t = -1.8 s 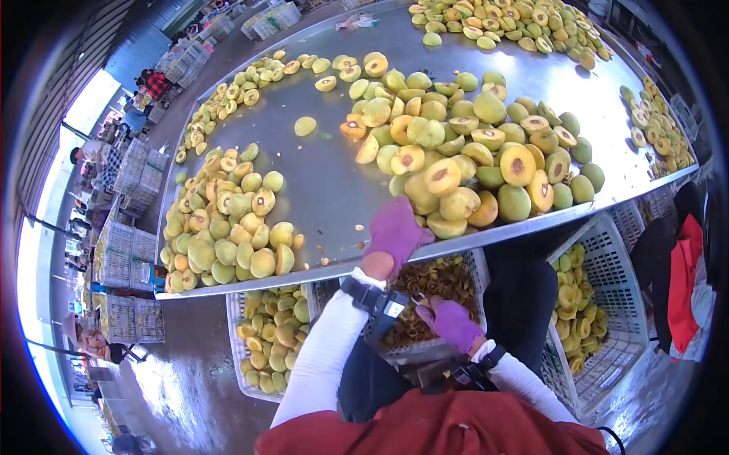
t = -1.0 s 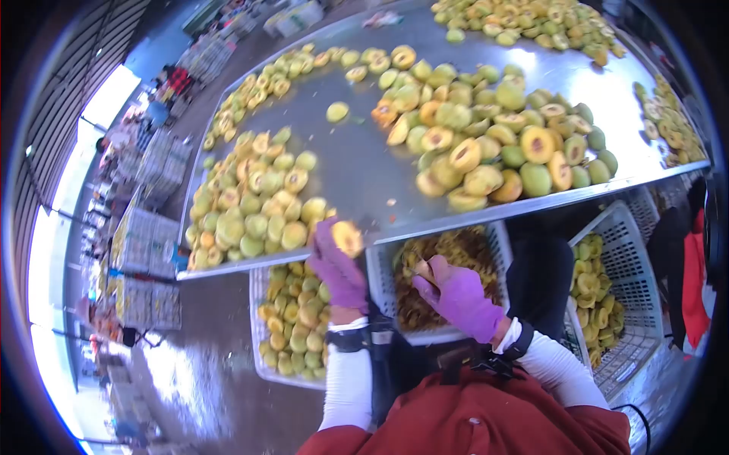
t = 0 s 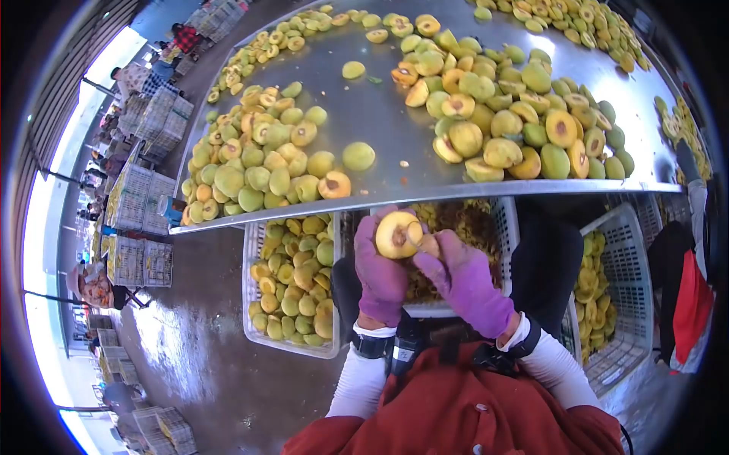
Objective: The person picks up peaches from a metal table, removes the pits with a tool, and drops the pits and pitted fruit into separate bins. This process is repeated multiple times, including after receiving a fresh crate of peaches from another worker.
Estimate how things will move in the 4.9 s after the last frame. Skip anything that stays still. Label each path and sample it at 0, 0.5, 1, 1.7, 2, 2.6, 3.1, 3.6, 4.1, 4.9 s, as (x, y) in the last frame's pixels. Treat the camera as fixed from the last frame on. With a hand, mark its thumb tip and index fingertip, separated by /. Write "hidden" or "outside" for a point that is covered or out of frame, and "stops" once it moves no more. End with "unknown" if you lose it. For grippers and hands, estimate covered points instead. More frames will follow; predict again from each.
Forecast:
pitting tool with wooden handle: (426, 242) (432, 241) (414, 279) (412, 267) (398, 265) (430, 264) (451, 272) (438, 237) (465, 241) (444, 264)
yellow peach half: (399, 234) (402, 233) (400, 275) (399, 258) (390, 248) (402, 268) hidden hidden hidden hidden
yellow-green peach half: (465, 138) (465, 138) (465, 138) (465, 138) (465, 138) (465, 138) (465, 138) (465, 138) (412, 198) (327, 263)
left hand: (369, 221)/(395, 208) (392, 229)/(396, 203) (410, 267)/(396, 246) (370, 237)/(396, 232) (386, 254)/(386, 233) (392, 258)/(395, 246) (327, 294)/(326, 283) (415, 145)/(396, 124) (407, 184)/(397, 166) (328, 248)/(321, 241)
right hand: (415, 259)/(433, 245) (426, 256)/(438, 259) (412, 295)/(431, 280) (408, 273)/(415, 281) (413, 275)/(409, 287) (439, 248)/(440, 280) (438, 256)/(447, 273) (435, 243)/(442, 249) (463, 249)/(469, 252) (452, 247)/(459, 278)

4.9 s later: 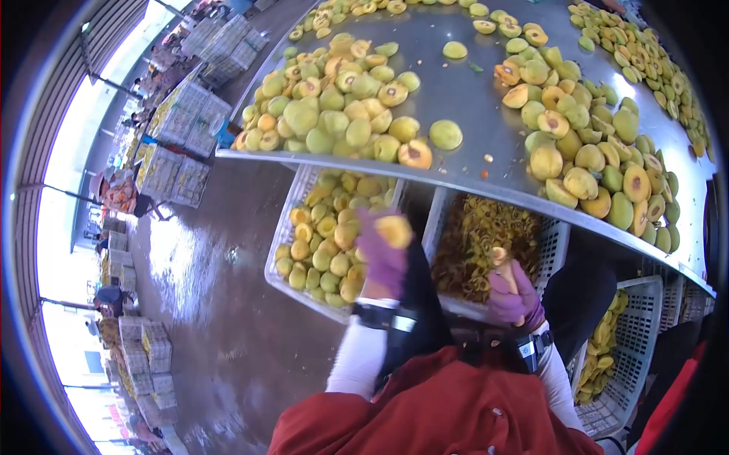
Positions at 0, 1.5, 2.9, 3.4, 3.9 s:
pitting tool with wooden handle: (505, 271) (479, 264) (469, 292) (494, 257) (510, 231)
yellow peach half: (546, 162) (467, 250) (460, 262) hidden hidden
left hand: (397, 216)/(390, 206) (482, 241)/(486, 224) (468, 255)/(473, 254) (330, 239)/(327, 223) (546, 156)/(535, 110)
right hand: (516, 257)/(515, 289) (471, 278)/(485, 270) (465, 276)/(465, 300) (519, 227)/(518, 227) (508, 233)/(504, 244)

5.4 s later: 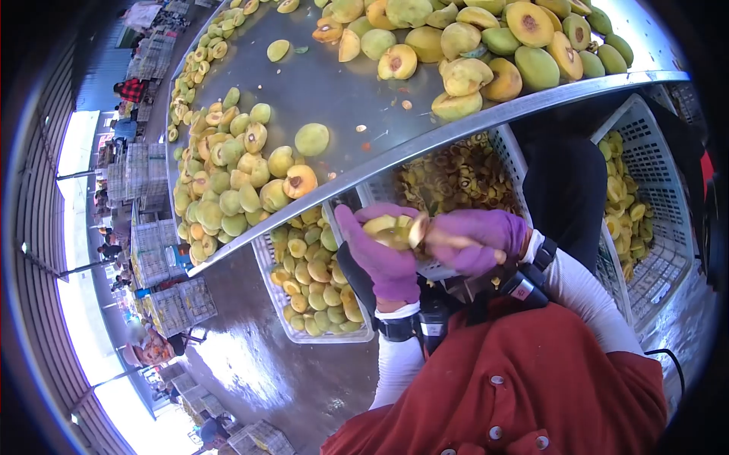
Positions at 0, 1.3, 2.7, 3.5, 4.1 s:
pitting tool with wooden handle: (439, 237) (400, 210) (443, 210) (468, 181) (456, 195)
yellow peach half with red center: (396, 63) (372, 198) hidden hidden hidden
orange-yellow peach half: (350, 45) (350, 45) (350, 45) (387, 126) (422, 217)
left hand: (347, 218)/(394, 208) (344, 190)/(338, 169) (330, 247)/(312, 234) (375, 44)/(352, 19) (361, 208)/(371, 183)
right hand: (439, 222)/(456, 252) (395, 231)/(417, 216) (430, 198)/(442, 212) (459, 191)/(472, 191) (435, 215)/(430, 204)

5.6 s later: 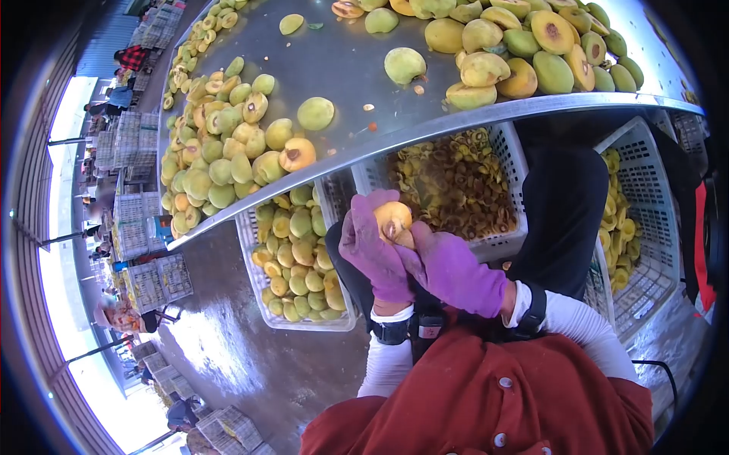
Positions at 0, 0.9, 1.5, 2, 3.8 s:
pitting tool with wooden handle: (404, 238) (436, 241) (456, 242) (438, 196) (467, 191)
orange-yellow peach half: (393, 221) (418, 199) (443, 201) hidden hidden
left hand: (386, 210)/(380, 195) (382, 209)/(380, 210) (421, 214)/(425, 211) (312, 202)/(306, 192) (270, 342)/(263, 342)
right hand: (399, 250)/(418, 238) (409, 248)/(421, 259) (450, 225)/(466, 250) (421, 178)/(432, 194) (462, 197)/(472, 187)

